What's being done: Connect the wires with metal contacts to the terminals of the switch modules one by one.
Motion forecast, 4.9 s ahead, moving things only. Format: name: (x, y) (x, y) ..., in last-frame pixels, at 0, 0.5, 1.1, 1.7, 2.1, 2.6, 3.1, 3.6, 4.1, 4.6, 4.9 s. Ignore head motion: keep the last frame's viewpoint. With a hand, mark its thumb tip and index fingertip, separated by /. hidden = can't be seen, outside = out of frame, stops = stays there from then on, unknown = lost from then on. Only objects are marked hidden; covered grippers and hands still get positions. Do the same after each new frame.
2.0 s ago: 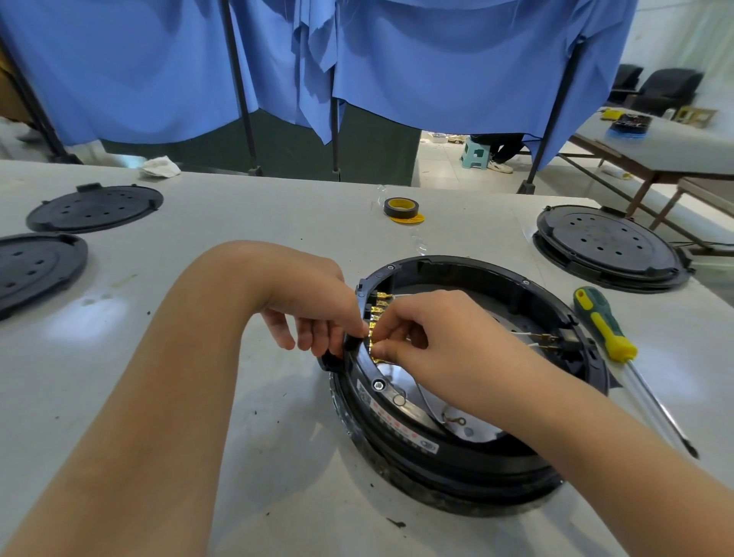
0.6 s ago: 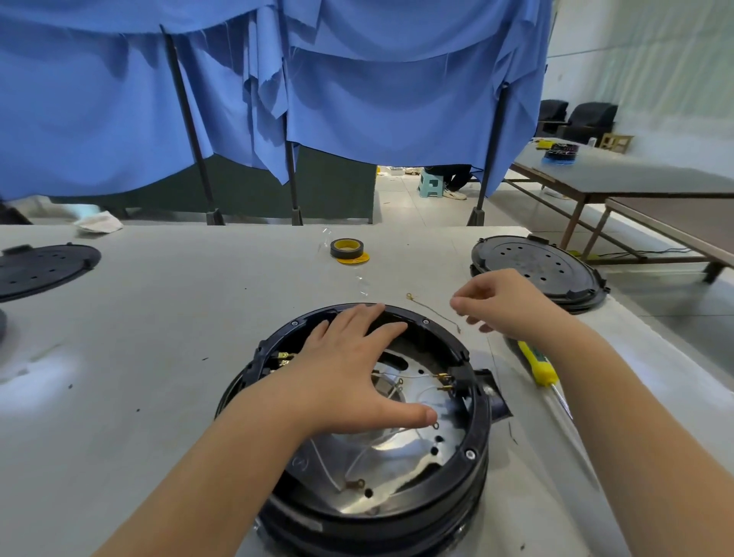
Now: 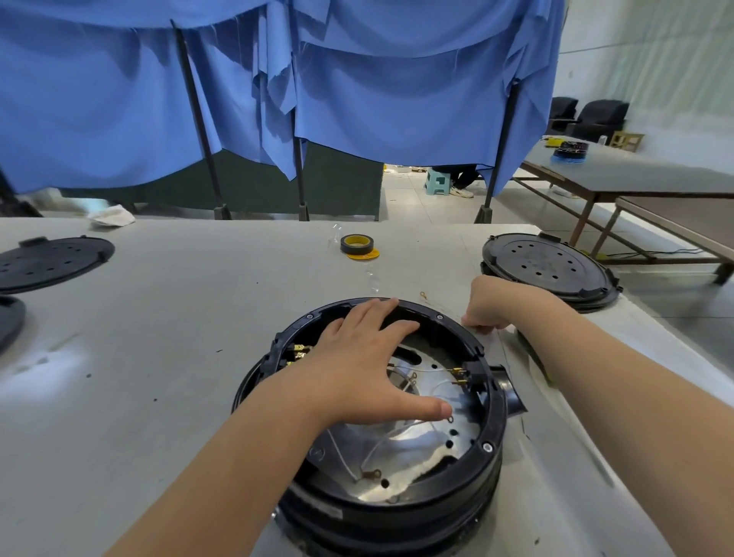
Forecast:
white wire with brass contacts: (444, 312) (405, 267) (427, 311) (413, 311) (384, 370) (380, 383) (401, 413) (400, 412) (408, 406) stops
left hand: (448, 404)/(423, 313) (439, 344)/(425, 309) (429, 313)/(436, 307) (424, 303)/(433, 302) (427, 313)/(432, 311) (430, 336)/(432, 334) (441, 365)/(450, 370) (448, 366)/(454, 375) (470, 368)/(474, 369) (458, 362)/(469, 367) (459, 362)/(467, 367)
right hand: (474, 320)/(481, 326) (417, 295)/(416, 298) (413, 311)/(384, 309) (412, 312)/(387, 315) (424, 314)/(427, 316) (426, 332)/(427, 339) (456, 357)/(442, 334) (461, 376)/(448, 366) (458, 376)/(449, 372) (462, 371)/(448, 372) (464, 368)/(448, 370)

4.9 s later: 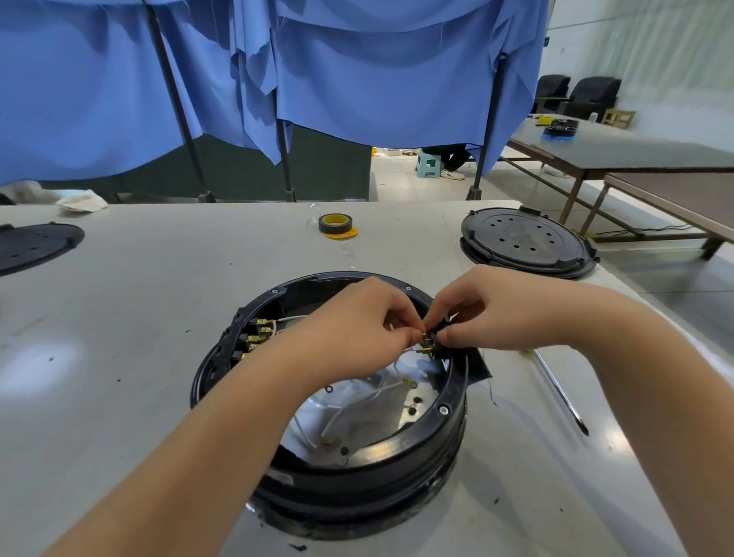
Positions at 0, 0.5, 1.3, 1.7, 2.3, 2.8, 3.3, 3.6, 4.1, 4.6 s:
white wire with brass contacts: (372, 378) (371, 378) (371, 380) (370, 380) (371, 384) (371, 382) (368, 393) (366, 395) (357, 366) (353, 344)
left hand: (424, 331)/(433, 336) (423, 330)/(433, 337) (423, 333)/(431, 339) (422, 334)/(430, 341) (425, 336)/(433, 339) (418, 334)/(426, 342) (385, 361)/(389, 365) (400, 385)/(379, 385) (377, 343)/(367, 356) (383, 321)/(378, 335)
right hand: (428, 336)/(413, 339) (426, 336)/(413, 339) (427, 336)/(414, 338) (427, 337)/(412, 338) (425, 338)/(412, 340) (425, 337)/(412, 337) (427, 336)/(412, 336) (427, 336)/(414, 337) (425, 336)/(407, 332) (400, 326)/(397, 323)

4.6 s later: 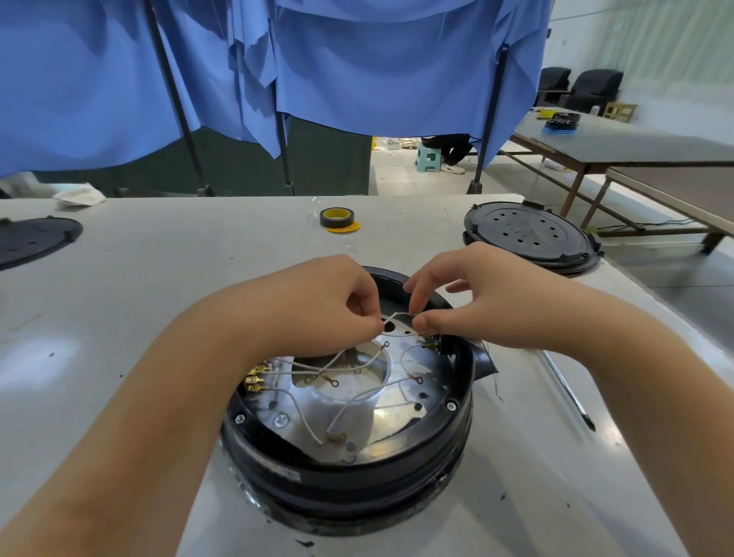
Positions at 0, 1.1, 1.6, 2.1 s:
white wire with brass contacts: (359, 339) (368, 349) (369, 352) (370, 355)
left hand: (388, 316)/(383, 330) (411, 323)/(417, 328) (415, 323)/(422, 331) (419, 330)/(428, 340)
right hand: (406, 321)/(403, 318) (408, 321)/(413, 328) (429, 314)/(425, 305) (426, 317)/(413, 290)

